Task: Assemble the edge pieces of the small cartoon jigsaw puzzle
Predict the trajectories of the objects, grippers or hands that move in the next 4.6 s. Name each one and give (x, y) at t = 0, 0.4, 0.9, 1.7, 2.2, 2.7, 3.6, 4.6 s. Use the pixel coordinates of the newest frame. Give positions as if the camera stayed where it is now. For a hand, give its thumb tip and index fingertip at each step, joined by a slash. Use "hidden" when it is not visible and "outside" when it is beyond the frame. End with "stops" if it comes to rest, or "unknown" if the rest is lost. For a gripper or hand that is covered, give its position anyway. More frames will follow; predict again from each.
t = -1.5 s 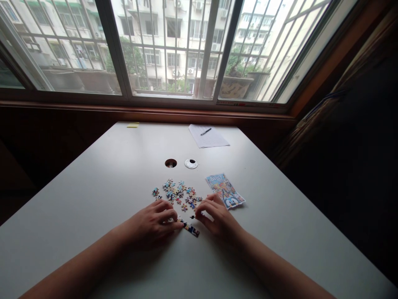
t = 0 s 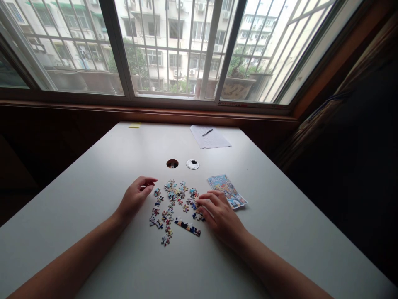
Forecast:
dark multicolored puzzle piece: (157, 203) (157, 203) (155, 204) (165, 202) (182, 221) (184, 226) (188, 221) (198, 211)
left hand: (153, 185)/(157, 182) (156, 207)/(159, 201) (157, 210)/(157, 205) (164, 202)/(166, 202) (181, 216)/(181, 208) (184, 219)/(183, 214) (185, 222)/(184, 218) (180, 248)/(188, 241)
right hand: (202, 208)/(196, 202) (204, 207)/(197, 202) (204, 209)/(197, 205) (195, 235)/(187, 230) (192, 229)/(186, 219) (192, 230)/(190, 229) (195, 222)/(189, 220) (201, 212)/(201, 215)

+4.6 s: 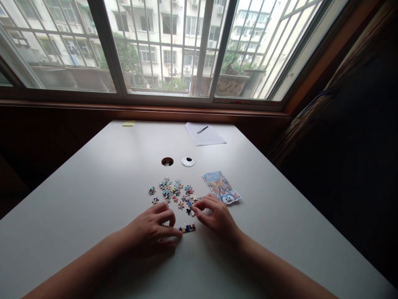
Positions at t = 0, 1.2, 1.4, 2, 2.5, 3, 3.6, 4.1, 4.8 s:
left hand: (175, 245)/(183, 237) (173, 234)/(176, 226) (172, 233)/(175, 226) (172, 229)/(176, 223) (164, 201)/(167, 204) (164, 202)/(167, 205) (166, 203)/(168, 207) stops

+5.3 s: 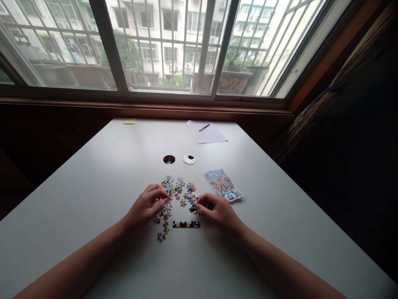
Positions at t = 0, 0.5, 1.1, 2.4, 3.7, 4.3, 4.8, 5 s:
left hand: (167, 199)/(170, 202) (154, 186)/(156, 181) (155, 188)/(158, 184) (152, 189)/(156, 183) (154, 189)/(158, 185) stops
right hand: (197, 206)/(196, 207) (198, 207)/(197, 209) (196, 210)/(196, 213) (205, 201)/(202, 202) (210, 207)/(203, 201) (205, 204)/(197, 194) (203, 205)/(195, 198) (207, 199)/(199, 190)

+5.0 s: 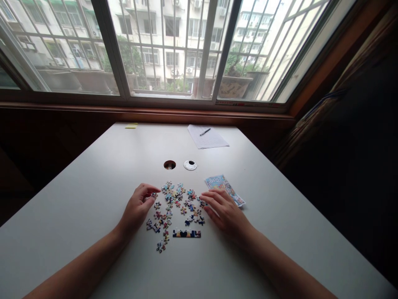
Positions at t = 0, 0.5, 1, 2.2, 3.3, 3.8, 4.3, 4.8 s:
left hand: (154, 198)/(159, 193) (157, 200)/(165, 194) (164, 207)/(173, 197) (146, 190)/(150, 186) (148, 200)/(156, 198) (153, 203)/(161, 200) stops
right hand: (207, 208)/(199, 198) (214, 202)/(205, 197) (208, 208)/(205, 208) (208, 214)/(206, 215) stops

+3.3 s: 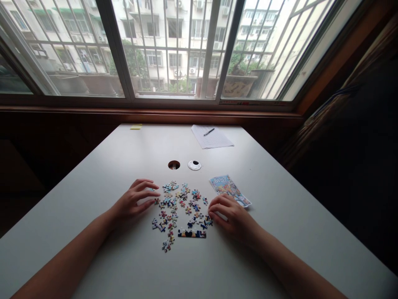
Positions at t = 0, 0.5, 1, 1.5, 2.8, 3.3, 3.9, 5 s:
left hand: (153, 200)/(161, 198) (159, 203)/(166, 200) (158, 201)/(167, 199) (159, 200)/(164, 199) (166, 209)/(169, 207) (168, 212)/(171, 207) stops

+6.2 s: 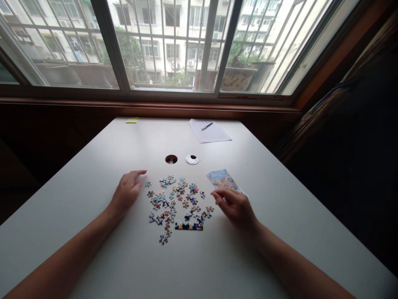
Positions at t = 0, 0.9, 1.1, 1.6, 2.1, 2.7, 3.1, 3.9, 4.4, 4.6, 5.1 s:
left hand: (139, 182)/(146, 173) (148, 186)/(152, 182) (149, 186)/(151, 185) stops
right hand: (216, 196)/(213, 198) (219, 192)/(215, 192) (220, 192)/(214, 188) (215, 195)/(206, 188) (216, 197)/(205, 189) (212, 199)/(202, 190) (211, 201)/(201, 192) (206, 212)/(198, 209) (206, 219)/(199, 217) (206, 217)/(200, 216) (205, 215)/(201, 214)

